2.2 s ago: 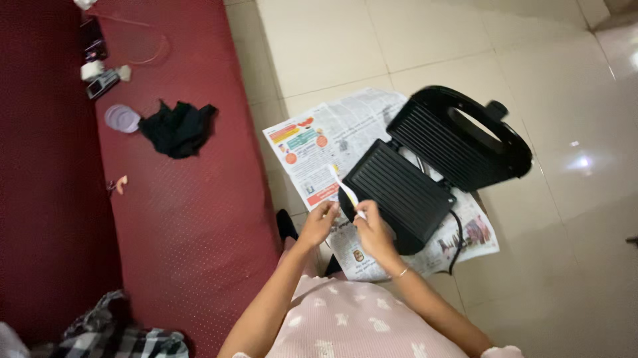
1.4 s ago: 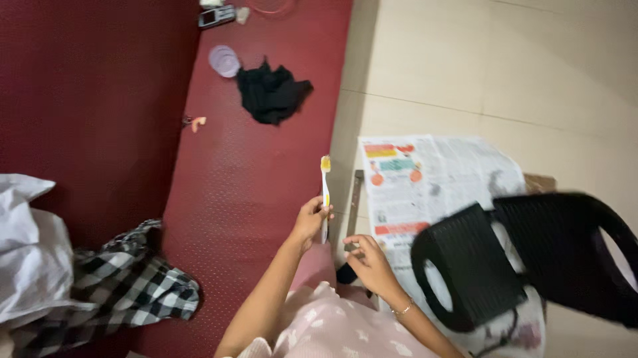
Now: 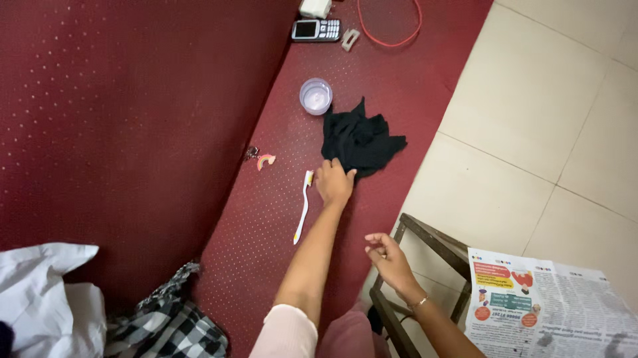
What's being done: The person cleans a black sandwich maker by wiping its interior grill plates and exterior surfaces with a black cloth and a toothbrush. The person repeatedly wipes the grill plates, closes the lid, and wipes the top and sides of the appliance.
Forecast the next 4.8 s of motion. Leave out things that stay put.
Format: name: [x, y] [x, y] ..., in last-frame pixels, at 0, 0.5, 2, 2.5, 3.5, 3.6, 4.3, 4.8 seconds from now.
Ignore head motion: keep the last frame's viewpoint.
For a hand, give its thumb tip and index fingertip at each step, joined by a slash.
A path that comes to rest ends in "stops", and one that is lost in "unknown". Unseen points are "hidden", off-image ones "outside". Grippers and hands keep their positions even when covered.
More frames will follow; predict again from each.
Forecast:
black cloth: [360, 140] [359, 165] [448, 337] outside outside outside outside outside
left hand: [352, 173]/[336, 165] [378, 203]/[369, 203] [427, 295]/[422, 305] outside outside outside outside outside
right hand: [368, 250]/[367, 241] [397, 248]/[408, 226] outside outside outside outside outside outside

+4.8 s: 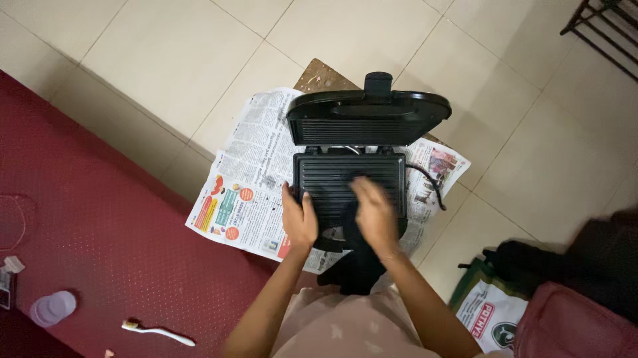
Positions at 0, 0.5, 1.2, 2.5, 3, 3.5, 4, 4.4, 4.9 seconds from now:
black cloth: [359, 249] [358, 247] [361, 242] [342, 238] [344, 241] [340, 240] [343, 249] [343, 246] [366, 239]
right hand: [366, 199]/[357, 181] [359, 195]/[364, 166] [360, 179]/[370, 152] [307, 158]/[300, 142] [311, 165]/[310, 159] [314, 170]/[307, 161] [316, 192]/[304, 180] [317, 178]/[306, 161] [392, 191]/[401, 176]

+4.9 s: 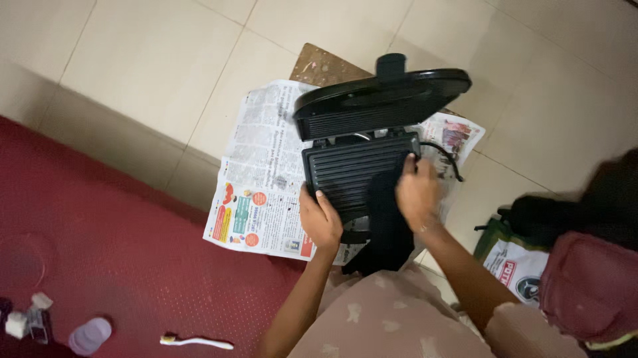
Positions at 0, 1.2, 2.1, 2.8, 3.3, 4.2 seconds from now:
black cloth: [387, 227] [393, 235] [396, 233] [369, 248] [416, 237] [381, 240]
left hand: [318, 192]/[301, 182] [344, 188]/[321, 172] [315, 190]/[301, 184] [306, 193]/[303, 183] [304, 192]/[302, 188] [293, 197]/[305, 189]
right hand: [408, 174]/[415, 158] [416, 191]/[415, 177] [407, 175]/[403, 163] [328, 205]/[323, 198] [428, 201]/[411, 190] [355, 208]/[337, 201]

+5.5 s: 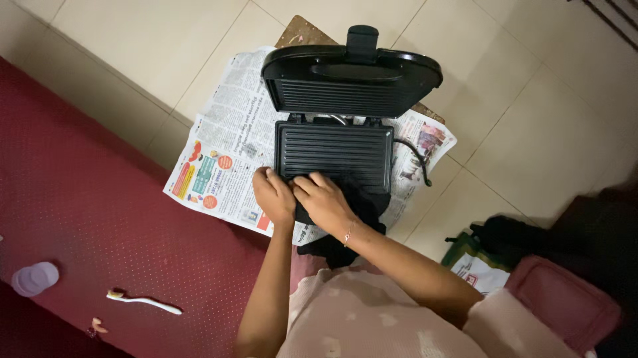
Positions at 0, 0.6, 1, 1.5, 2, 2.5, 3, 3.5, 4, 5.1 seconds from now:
black cloth: [357, 221] [396, 221] [381, 230] [389, 210] [378, 231] [377, 226] [363, 222] [355, 224] [361, 220] [361, 204]
left hand: [272, 169]/[270, 168] [294, 167]/[273, 163] [343, 179]/[329, 154] [337, 177]/[327, 156] [333, 175]/[325, 155] [320, 166]/[289, 149] [319, 172]/[294, 154] [311, 172]/[274, 156] [305, 171]/[281, 155] [306, 169]/[283, 155]
right hand: [309, 196]/[297, 184] [420, 172]/[413, 157] [396, 183]/[387, 159] [416, 155]/[413, 141] [401, 205]/[391, 194] [392, 150]/[392, 137] [315, 150]/[304, 131] [308, 180]/[299, 170] [346, 168]/[330, 153] [348, 140]/[342, 131]

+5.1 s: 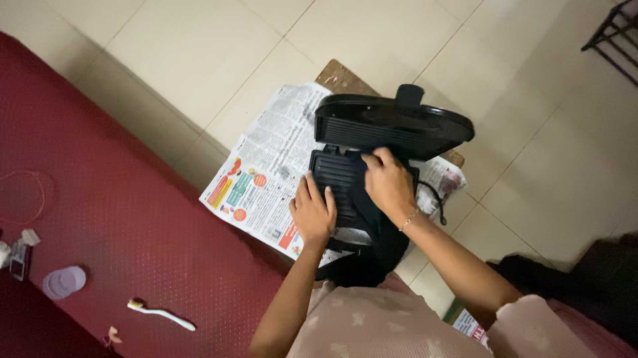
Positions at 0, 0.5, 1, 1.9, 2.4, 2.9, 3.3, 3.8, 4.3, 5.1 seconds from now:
black cloth: [379, 229] [351, 208] [401, 207] [348, 210] [383, 209] [371, 218] [354, 221] [345, 218] [383, 208] [406, 220]
right hand: [371, 167]/[366, 157] [319, 128]/[310, 112] [442, 151]/[431, 134] [333, 137]/[323, 123] [418, 155]/[415, 143] [378, 164]/[371, 151] [316, 158]/[312, 142] [321, 145]/[314, 132] [423, 161]/[415, 146] [451, 160]/[457, 148]

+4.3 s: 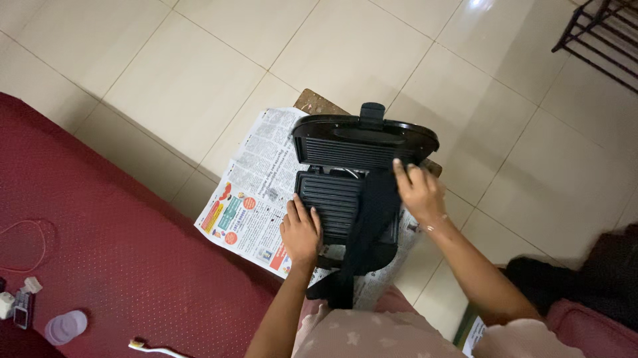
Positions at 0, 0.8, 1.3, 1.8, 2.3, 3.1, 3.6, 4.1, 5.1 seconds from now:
black cloth: [371, 221] [389, 231] [347, 225] [374, 236] [369, 241] [326, 244] [336, 256] [355, 264] [377, 255]
left hand: [313, 210]/[293, 196] [312, 211]/[291, 198] [320, 210]/[300, 197] [321, 210]/[302, 200] [317, 223]/[295, 209] [320, 230]/[294, 211] [314, 232]/[293, 216] [319, 229]/[285, 213] [328, 233]/[295, 217]
right hand: [406, 173]/[395, 159] [427, 170]/[431, 159] [328, 136]/[324, 125] [394, 155]/[397, 150] [368, 191]/[365, 182] [300, 184]/[299, 176] [300, 215]/[303, 197] [344, 230]/[335, 228] [363, 196]/[359, 179]

